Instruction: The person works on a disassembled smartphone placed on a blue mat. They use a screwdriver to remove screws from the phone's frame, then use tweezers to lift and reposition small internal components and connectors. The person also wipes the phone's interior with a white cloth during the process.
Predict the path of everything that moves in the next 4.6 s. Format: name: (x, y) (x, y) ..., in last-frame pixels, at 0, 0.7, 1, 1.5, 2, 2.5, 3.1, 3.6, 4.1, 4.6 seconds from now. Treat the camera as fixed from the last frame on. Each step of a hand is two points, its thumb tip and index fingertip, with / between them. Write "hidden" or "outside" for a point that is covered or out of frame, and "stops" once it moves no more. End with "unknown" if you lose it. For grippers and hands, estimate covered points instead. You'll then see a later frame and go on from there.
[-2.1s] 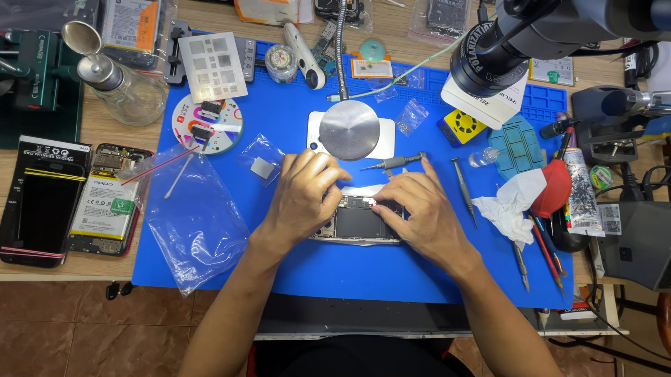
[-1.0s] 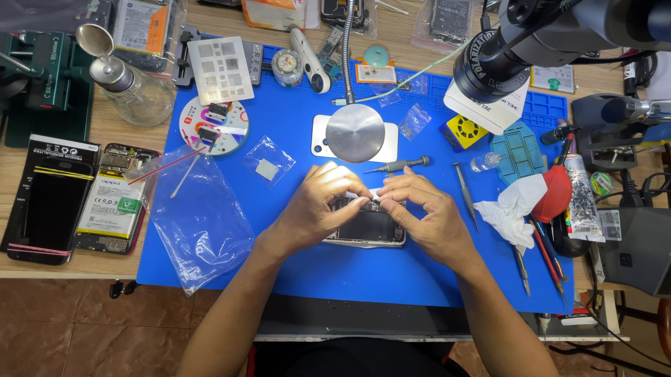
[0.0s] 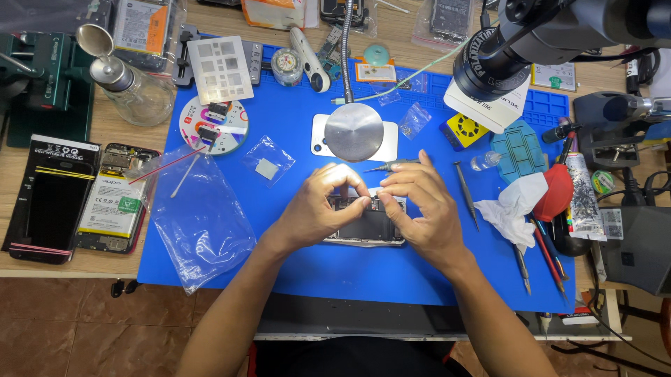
tiny metal bracket: (375, 201) (395, 179) stops
left hand: (371, 202)/(366, 197) (291, 174)/(293, 172) (309, 173)/(309, 173) (341, 179)/(348, 177) (369, 196)/(373, 193) (367, 193)/(375, 194) (341, 174)/(357, 170) (337, 187)/(352, 190) (343, 192)/(352, 196) (364, 197)/(373, 191)
right hand: (379, 195)/(383, 194) (407, 179)/(410, 178) (398, 184)/(402, 182) (392, 194)/(393, 190) (382, 199)/(384, 189) (380, 201)/(385, 189) (382, 208)/(384, 200) (379, 210)/(379, 202) (381, 211)/(381, 201) (381, 202)/(383, 191)

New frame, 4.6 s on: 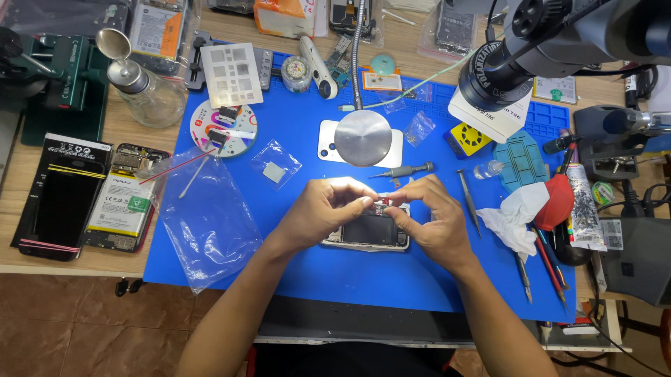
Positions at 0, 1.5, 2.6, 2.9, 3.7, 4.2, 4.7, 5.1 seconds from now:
left hand: (370, 202)/(379, 196) (370, 199)/(374, 195) (371, 196)/(371, 192) (369, 194)/(369, 190) (371, 197)/(373, 199) (342, 188)/(356, 193) (356, 198)/(360, 209) (356, 204)/(362, 211)
right hand: (387, 207)/(389, 196) (383, 211)/(386, 201) (384, 201)/(390, 207) (385, 202)/(389, 209) (386, 205)/(382, 201) (385, 211)/(383, 204) stops

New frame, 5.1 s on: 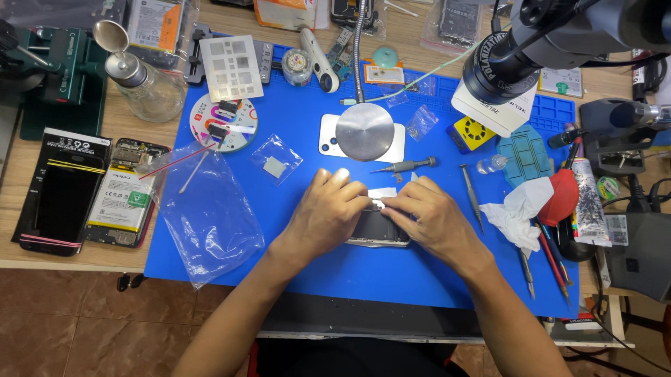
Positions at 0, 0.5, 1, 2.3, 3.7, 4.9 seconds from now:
slim silver precision screwdriver: hidden hidden hidden hidden (451, 230) (470, 183)
left hand: (358, 199)/(363, 207) (354, 203)/(364, 205) (364, 221)/(369, 210) (375, 246)/(377, 208) (368, 245)/(375, 209) (392, 233)/(382, 203)
right hand: (384, 210)/(383, 203) (386, 210)/(383, 203) (386, 213)/(386, 207) (398, 218)/(391, 212) (445, 213)/(446, 204) (476, 186)/(511, 163)

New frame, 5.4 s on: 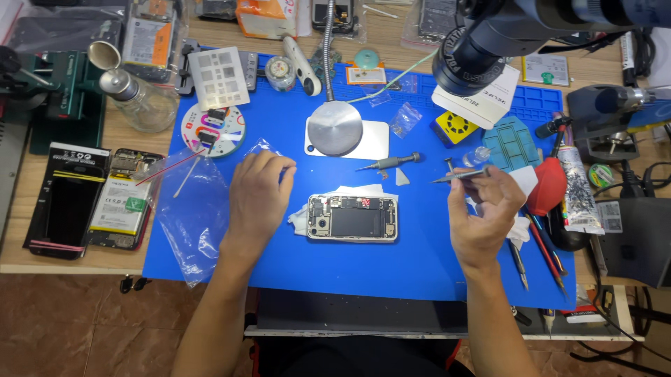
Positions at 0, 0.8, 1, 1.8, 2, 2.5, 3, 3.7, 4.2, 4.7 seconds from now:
slim silver precision screwdriver: (461, 176) (458, 176) (460, 177) (431, 194) (426, 194) (419, 197) (424, 195) (428, 197) (425, 196) (426, 188)
left hand: (290, 168)/(292, 167) (313, 171)/(310, 170) (314, 170)/(309, 171) (365, 194)/(374, 203) (365, 194)/(372, 203) (366, 194)/(371, 203) (365, 194)/(372, 200) (364, 194)/(374, 199) (365, 195)/(375, 198) (368, 198)/(377, 195)
right hand: (456, 182)/(496, 168) (465, 178)/(493, 161) (463, 179)/(496, 163) (423, 202)/(483, 191) (417, 202)/(473, 189) (412, 207)/(463, 195) (421, 204)/(470, 192) (421, 205)/(475, 192) (417, 205)/(471, 189) (423, 194)/(471, 176)

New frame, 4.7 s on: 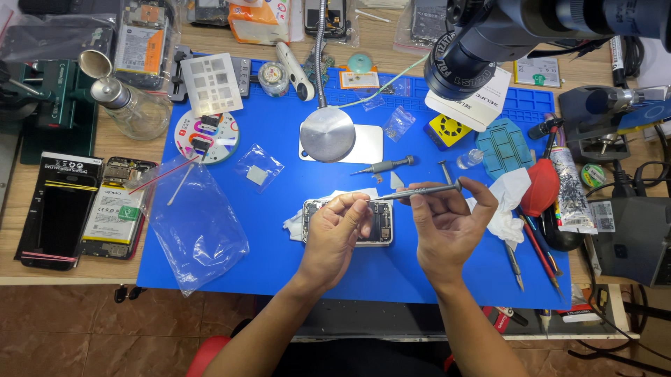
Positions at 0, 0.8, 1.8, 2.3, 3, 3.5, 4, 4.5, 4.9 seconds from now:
slim silver precision screwdriver: (418, 192) (432, 186) (396, 203) (387, 203) (374, 204) stops
left hand: (362, 202)/(370, 199) (359, 223)/(357, 198) (364, 245)/(358, 208) stops
right hand: (416, 198)/(463, 179) (430, 190)/(477, 174) (395, 211)/(425, 191) (388, 212)/(409, 189) (372, 208)/(377, 192) stops

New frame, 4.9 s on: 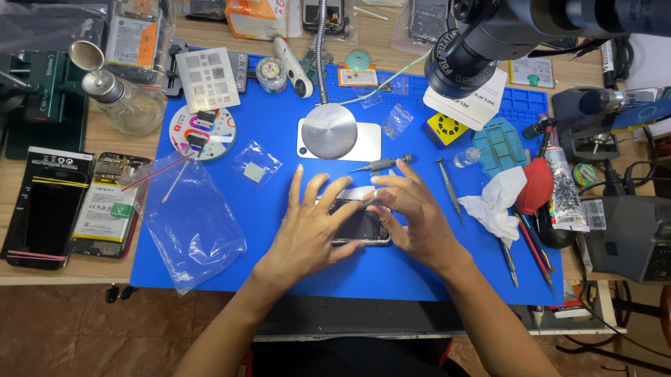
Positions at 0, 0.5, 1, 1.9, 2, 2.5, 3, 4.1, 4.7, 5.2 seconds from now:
slim silver precision screwdriver: (372, 202) (429, 177) (433, 182) hidden hidden hidden hidden hidden hidden (426, 211)
gray precision screwdriver with thick grip and dark cap: (382, 164) (382, 164) (382, 164) (382, 166) (380, 166) (411, 158) (425, 165) stops
left hand: (361, 243)/(357, 205) (359, 242)/(358, 205) (364, 246)/(360, 205) (241, 171)/(248, 160) (236, 171)/(245, 160) (251, 177)/(263, 163) (347, 218)/(363, 207) (210, 167)/(211, 163) (264, 182)/(269, 175) (304, 187)/(311, 180)
right hand: (368, 207)/(374, 189) (431, 181)/(461, 163) (427, 184)/(447, 169) (411, 159)/(404, 156) (399, 163)/(389, 156) (414, 169)/(416, 158) (426, 174)/(432, 163) (438, 179)/(440, 167) (424, 182)/(434, 170) (416, 212)/(427, 207)

